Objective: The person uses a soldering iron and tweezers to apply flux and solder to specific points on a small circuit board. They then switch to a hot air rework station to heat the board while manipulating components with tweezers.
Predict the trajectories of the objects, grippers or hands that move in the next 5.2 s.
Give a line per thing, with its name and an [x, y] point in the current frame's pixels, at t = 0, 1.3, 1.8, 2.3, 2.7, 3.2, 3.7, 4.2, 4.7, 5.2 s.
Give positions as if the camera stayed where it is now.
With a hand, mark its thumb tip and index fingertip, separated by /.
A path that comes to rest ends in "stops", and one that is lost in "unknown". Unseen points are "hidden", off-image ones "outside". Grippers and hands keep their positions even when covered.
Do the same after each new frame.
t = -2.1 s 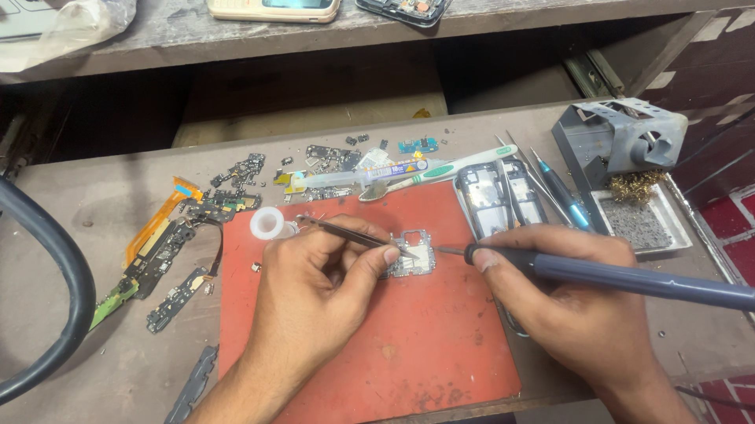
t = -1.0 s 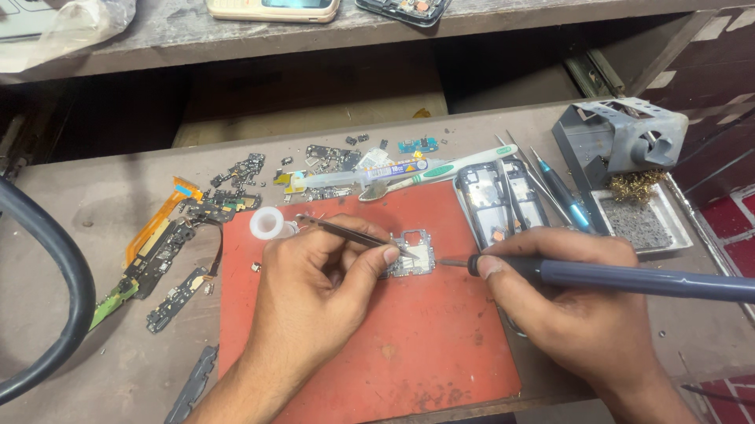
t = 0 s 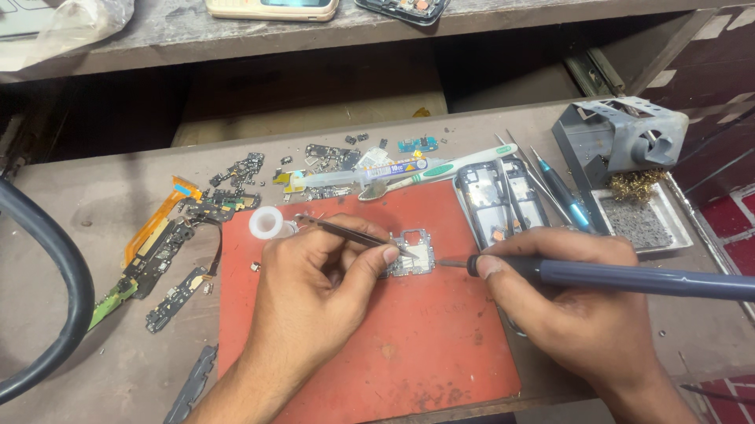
blue soldering iron: [613, 277] [614, 277] [615, 277] [612, 277] [613, 276] [613, 276] [616, 276] [611, 276] [580, 296] [571, 295]
metal tweezers: [356, 236] [355, 235] [356, 235] [355, 234] [355, 234] [357, 234] [352, 229] [307, 250] stops
left hand: [386, 252]/[383, 247] [386, 252]/[383, 247] [385, 252]/[384, 246] [385, 252]/[384, 246] [385, 252]/[384, 247] [385, 252]/[384, 246] [383, 246]/[382, 242] [343, 263]/[340, 259] [344, 269]/[342, 266] [344, 269]/[344, 266]
right hand: [492, 268]/[490, 256] [493, 267]/[492, 254] [492, 265]/[491, 252] [490, 265]/[493, 254] [490, 268]/[492, 254] [494, 267]/[493, 257] [494, 267]/[493, 257] [495, 265]/[494, 255] [464, 280]/[461, 260] [455, 280]/[454, 268]

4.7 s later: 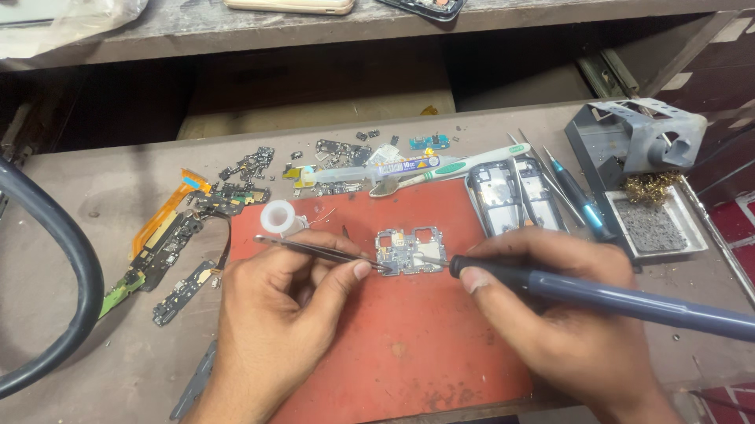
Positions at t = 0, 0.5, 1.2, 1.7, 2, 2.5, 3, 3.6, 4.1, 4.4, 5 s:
right hand: [477, 278]/[473, 258] [467, 278]/[466, 266] [464, 278]/[465, 266] [465, 277]/[466, 265] [466, 277]/[467, 266] [462, 277]/[465, 265] [465, 277]/[467, 265] [462, 276]/[466, 264] stops

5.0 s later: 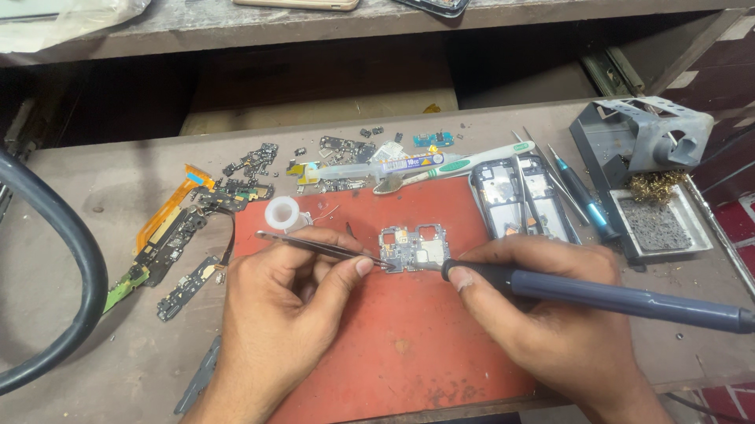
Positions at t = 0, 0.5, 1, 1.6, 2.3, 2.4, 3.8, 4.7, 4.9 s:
blue soldering iron: [587, 294] [587, 295] [587, 295] [589, 296] [594, 293] [603, 295] outside outside outside
metal tweezers: [323, 249] [322, 248] [322, 248] [322, 249] [322, 246] [325, 245] [485, 264] stops
left hand: [360, 263]/[359, 259] [359, 262]/[359, 258] [358, 262]/[358, 259] [359, 264]/[359, 259] [359, 262]/[357, 258] [362, 261]/[359, 256] [700, 129]/[727, 90] [674, 106]/[677, 99] [674, 107]/[679, 97]
right hand: [462, 276]/[466, 263] [465, 277]/[469, 264] [464, 277]/[468, 265] [464, 276]/[467, 264] [468, 272]/[467, 258] [477, 272]/[472, 255] outside [732, 138]/[749, 124] [705, 154]/[754, 120]

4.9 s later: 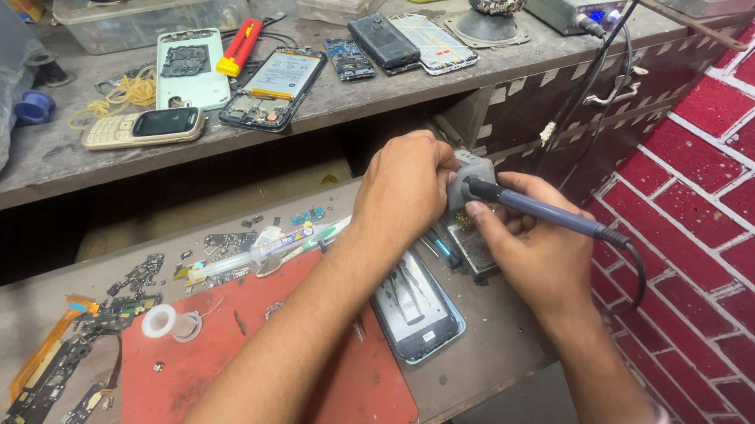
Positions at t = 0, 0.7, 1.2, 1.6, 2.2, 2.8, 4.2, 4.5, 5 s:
blue soldering iron: [543, 210] [547, 208] [377, 195] stops
black hot air gun handpiece: hidden hidden hidden outside outside outside [24, 129] [119, 236] [66, 275]
left hand: [450, 173]/[452, 165] [449, 179]/[451, 169] [338, 217]/[344, 186] outside outside outside outside outside outside
right hand: [474, 205]/[497, 175] [485, 207]/[497, 201] [369, 244]/[375, 235] outside outside outside outside [66, 222]/[35, 229] [222, 314]/[193, 327]

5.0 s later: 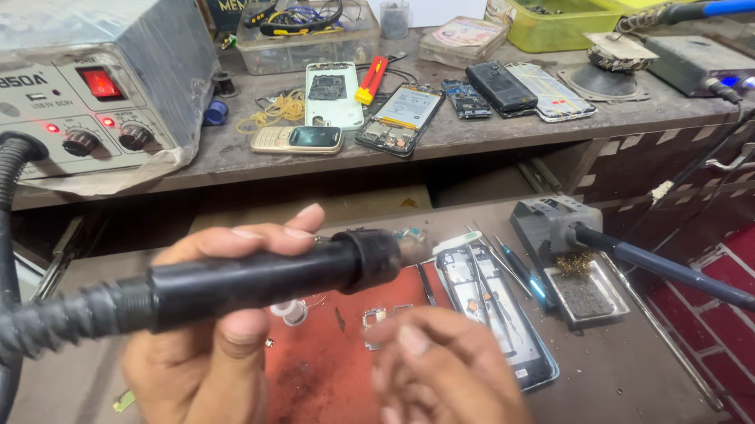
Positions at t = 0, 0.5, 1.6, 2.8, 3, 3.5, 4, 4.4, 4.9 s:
metal tweezers: [426, 286] [426, 286] [434, 301] [423, 306] stops
black hot air gun handpiece: [277, 277] [316, 255] [274, 278] [278, 279] [278, 278] [273, 276] [276, 280] [273, 279] [278, 284]
left hand: [251, 309]/[245, 249] [310, 267]/[307, 222] [249, 268]/[244, 239] [258, 273]/[250, 249] [257, 273]/[249, 249] [253, 272]/[248, 252] [259, 277]/[254, 257] [256, 280]/[252, 253] [260, 279]/[256, 260]
right hand: [407, 335]/[374, 340] [425, 299]/[437, 281] [455, 315]/[452, 298] [446, 315]/[444, 304] stops

